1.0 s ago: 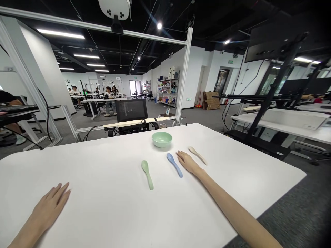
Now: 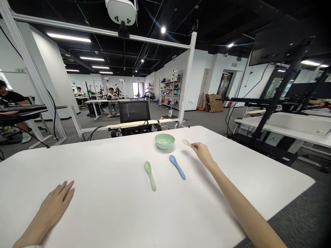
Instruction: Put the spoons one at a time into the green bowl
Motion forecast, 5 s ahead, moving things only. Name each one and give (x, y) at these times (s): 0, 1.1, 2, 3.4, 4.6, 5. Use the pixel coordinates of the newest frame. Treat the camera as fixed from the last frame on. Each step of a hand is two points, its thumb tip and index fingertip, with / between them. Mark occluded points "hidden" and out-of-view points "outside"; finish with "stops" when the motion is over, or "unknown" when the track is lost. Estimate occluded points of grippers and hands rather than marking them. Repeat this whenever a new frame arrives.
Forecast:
beige spoon: (190, 145) (168, 143) (168, 143) (136, 170) (150, 175) (151, 176)
green spoon: (151, 176) (151, 176) (151, 176) (151, 176) (202, 156) (203, 155)
left hand: (71, 192)/(71, 183) (71, 193)/(74, 185) (71, 193)/(72, 184) (140, 166)/(139, 178) (147, 170)/(147, 176) (147, 169)/(148, 177)
right hand: (192, 146)/(189, 147) (180, 144)/(178, 139) (181, 143)/(178, 141) (134, 174)/(136, 181) (204, 156)/(202, 156) (204, 156)/(203, 157)

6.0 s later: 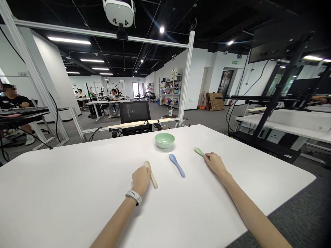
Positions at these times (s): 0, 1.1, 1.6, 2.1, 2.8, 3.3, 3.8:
left hand: (148, 167)/(148, 173) (147, 166)/(146, 172) (135, 163)/(136, 172) (87, 182)/(87, 178) (84, 188)/(86, 181) stops
right hand: (206, 156)/(203, 158) (204, 156)/(203, 157) (204, 155)/(203, 156) (183, 154)/(180, 150) (182, 157)/(179, 154) stops

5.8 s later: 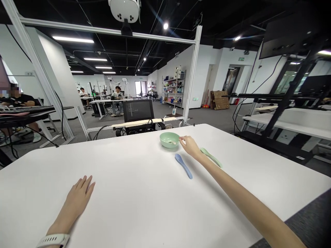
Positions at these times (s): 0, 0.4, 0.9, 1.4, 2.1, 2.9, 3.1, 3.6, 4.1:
beige spoon: (172, 143) (172, 142) (172, 142) (170, 141) (163, 143) (151, 175) stops
green spoon: (212, 157) (212, 157) (212, 157) (212, 157) (212, 157) (212, 157) (212, 157) (212, 157) (188, 163)
blue spoon: (184, 166) (184, 166) (184, 166) (184, 166) (184, 166) (184, 166) (177, 158) (211, 150) (190, 159)
left hand: (88, 188)/(92, 179) (90, 186)/(91, 179) (91, 185)/(89, 178) (91, 186)/(90, 178) (92, 184)/(90, 177) (91, 183)/(91, 176) (98, 177)/(99, 168) (182, 161)/(182, 158) (187, 168)/(185, 160)
right hand: (180, 140)/(178, 139) (187, 158)/(183, 155) (188, 156)/(184, 155) (170, 137)/(171, 139) (165, 143)/(163, 141) (156, 167)/(157, 164) (174, 162)/(176, 157) (210, 151)/(212, 150) (187, 162)/(192, 163)

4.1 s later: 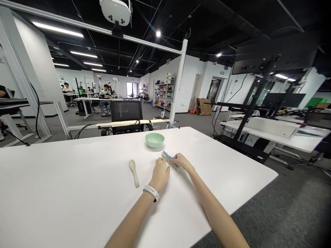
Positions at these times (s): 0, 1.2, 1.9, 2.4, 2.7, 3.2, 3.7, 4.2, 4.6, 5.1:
blue spoon: (170, 157) (188, 153) stops
left hand: (168, 166)/(167, 159) (174, 172)/(169, 159) (175, 172)/(170, 160) (175, 172)/(169, 160) (175, 172)/(169, 160) (174, 169)/(168, 157) (134, 177)/(134, 170) (138, 183)/(137, 172) stops
right hand: (169, 161)/(173, 162) (189, 152)/(189, 154) (188, 153)/(190, 153) (187, 152)/(189, 154) (188, 153)/(190, 154) (189, 152)/(190, 153) (175, 150)/(174, 155) (174, 151)/(173, 159) stops

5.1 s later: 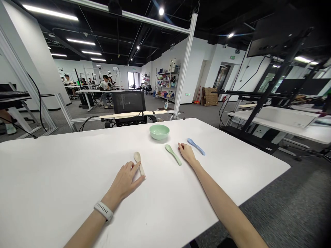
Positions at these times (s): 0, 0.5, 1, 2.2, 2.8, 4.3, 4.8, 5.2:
beige spoon: (140, 165) (140, 165) (140, 165) (140, 165) (140, 165) (161, 134) stops
right hand: (179, 143)/(178, 151) (179, 143)/(178, 150) (179, 143)/(179, 151) (176, 147)/(174, 144) (168, 144)/(165, 142) (166, 130)/(164, 131) (178, 147)/(174, 146) (178, 143)/(174, 142)

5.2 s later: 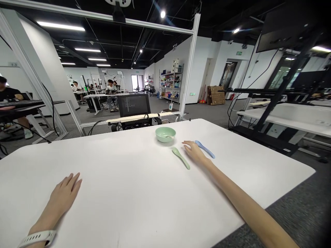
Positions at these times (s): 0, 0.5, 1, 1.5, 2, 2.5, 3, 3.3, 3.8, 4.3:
beige spoon: (168, 136) (166, 135) (170, 127) (184, 148) (182, 152) (179, 156) stops
green spoon: (181, 158) (181, 158) (181, 158) (181, 158) (169, 163) (152, 168) stops
right hand: (185, 145)/(181, 144) (169, 134)/(169, 136) (171, 128)/(169, 127) (185, 148)/(182, 148) (183, 152)/(181, 152) (181, 158)/(179, 158) stops

